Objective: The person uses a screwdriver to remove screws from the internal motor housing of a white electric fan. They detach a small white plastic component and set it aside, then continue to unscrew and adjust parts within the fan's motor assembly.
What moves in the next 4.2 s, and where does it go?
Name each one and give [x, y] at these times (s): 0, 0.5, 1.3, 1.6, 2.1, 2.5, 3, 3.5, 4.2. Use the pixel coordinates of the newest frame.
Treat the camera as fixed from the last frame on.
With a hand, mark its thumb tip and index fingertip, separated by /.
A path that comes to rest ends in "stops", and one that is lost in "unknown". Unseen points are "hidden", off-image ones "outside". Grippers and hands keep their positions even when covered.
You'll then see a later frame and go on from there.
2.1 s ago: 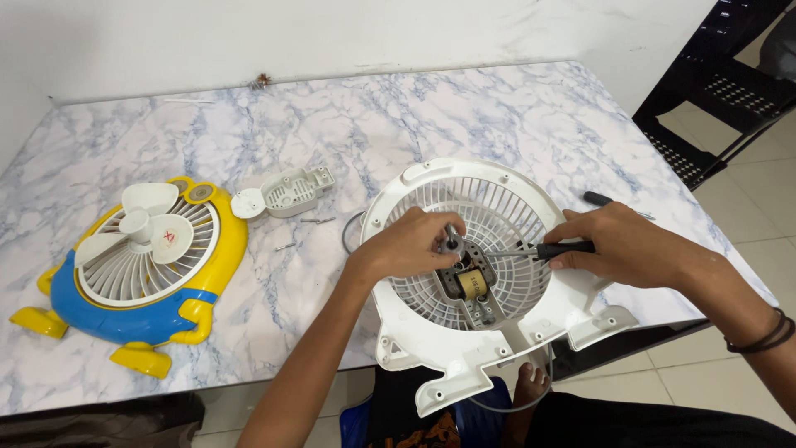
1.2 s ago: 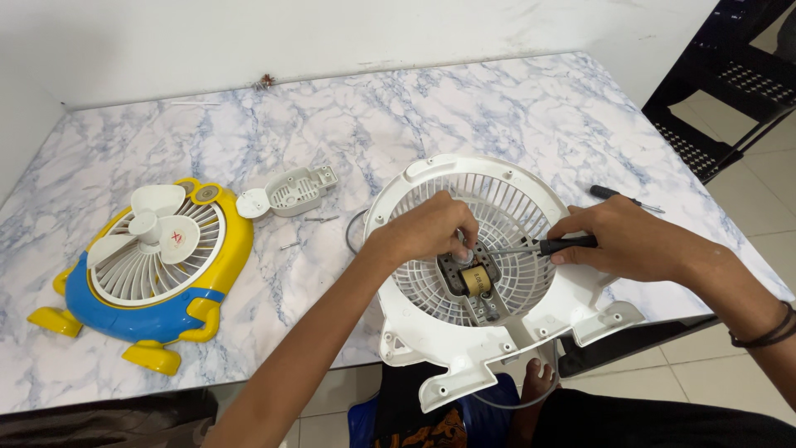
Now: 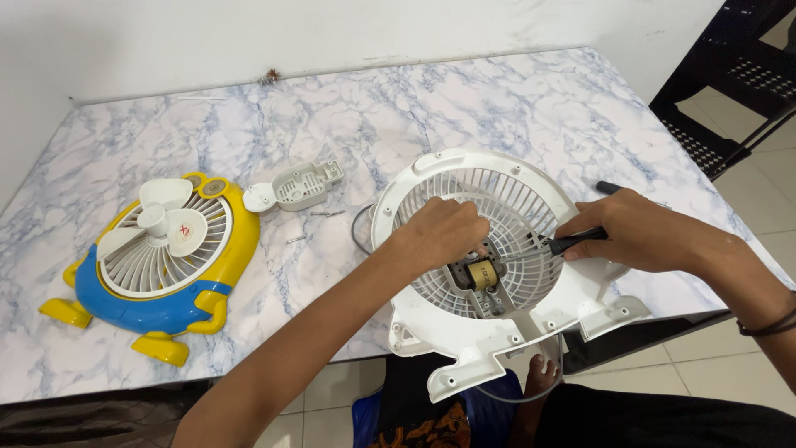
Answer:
white fan housing with motor: [480, 258] [480, 258] [480, 258] [480, 258] [480, 258] [480, 258] [477, 259] [432, 264] [441, 257]
large black-handled screwdriver: [560, 244] [567, 242] [580, 223] [586, 219] [604, 203] [610, 179] [573, 206] [599, 193] [596, 161]
left hand: [474, 247]/[457, 239] [466, 236]/[467, 239] [475, 236]/[464, 237] [487, 246]/[458, 237] [475, 247]/[457, 239] [454, 207]/[446, 199] [397, 242]/[383, 187] [358, 230]/[353, 179] [341, 221]/[337, 208]
right hand: [566, 256]/[556, 236] [569, 255]/[558, 234] [586, 240]/[578, 218] [588, 235]/[581, 212] [605, 218]/[606, 196] [609, 189]/[613, 195] [563, 216]/[571, 223] [587, 200]/[598, 207] [577, 178]/[588, 167]

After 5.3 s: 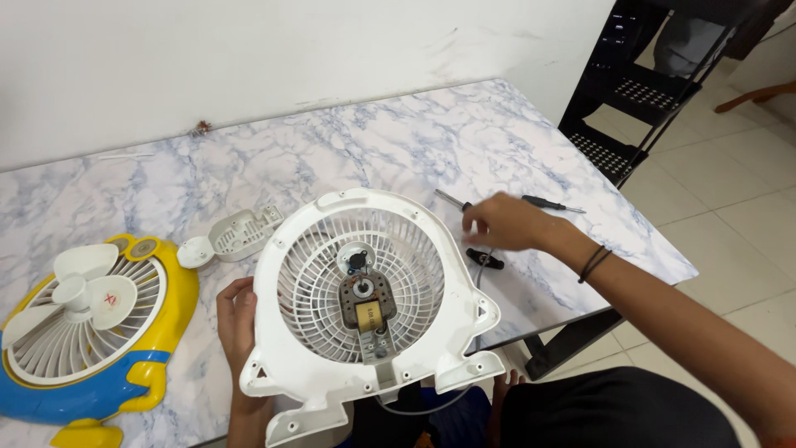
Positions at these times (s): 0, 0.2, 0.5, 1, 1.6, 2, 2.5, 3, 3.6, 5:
black motor bearing bracket: [485, 259] [485, 259] [484, 267] [437, 221] [356, 273] [359, 279] [361, 284] [364, 293] [369, 294] [390, 281]
left hand: [248, 295]/[252, 281] [253, 300]/[251, 283] [249, 301]/[253, 285] [251, 300]/[230, 281] [336, 287]/[344, 263] [336, 292]/[345, 279] [336, 297]/[346, 286] [316, 310]/[348, 294] [318, 315]/[348, 297] [214, 301]/[215, 285]
right hand: [470, 240]/[470, 229] [474, 260]/[471, 246] [476, 260]/[474, 251] [444, 214]/[440, 196] [383, 279]/[380, 271] [380, 289]/[376, 280] [379, 296]/[371, 283] [387, 298]/[371, 288] [394, 293]/[380, 290] [423, 258]/[402, 197]

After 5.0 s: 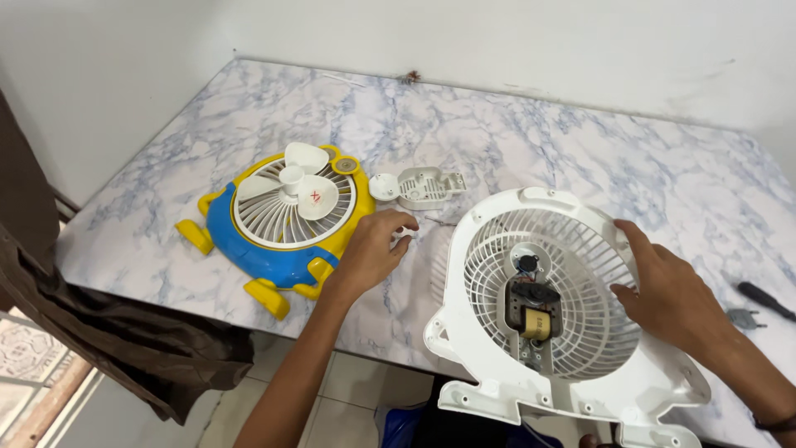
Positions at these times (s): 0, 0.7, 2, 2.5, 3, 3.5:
white fan housing with motor: [545, 309] [566, 308] stops
large black-handled screwdriver: [734, 281] [734, 281] [734, 281] [734, 281] [740, 287] [748, 294]
long metal screw: [438, 221] [432, 220] [437, 213] [444, 200] [565, 282] [558, 284]
left hand: [410, 238]/[416, 225] [420, 217]/[428, 213] [434, 217]/[438, 207] [446, 206]/[447, 190] [556, 284]/[566, 282] [549, 286]/[553, 283]
right hand: [616, 293]/[621, 223] [628, 286]/[641, 226] [756, 360]/[764, 324] [676, 319]/[673, 286] [691, 314]/[688, 301] [689, 319]/[686, 309]

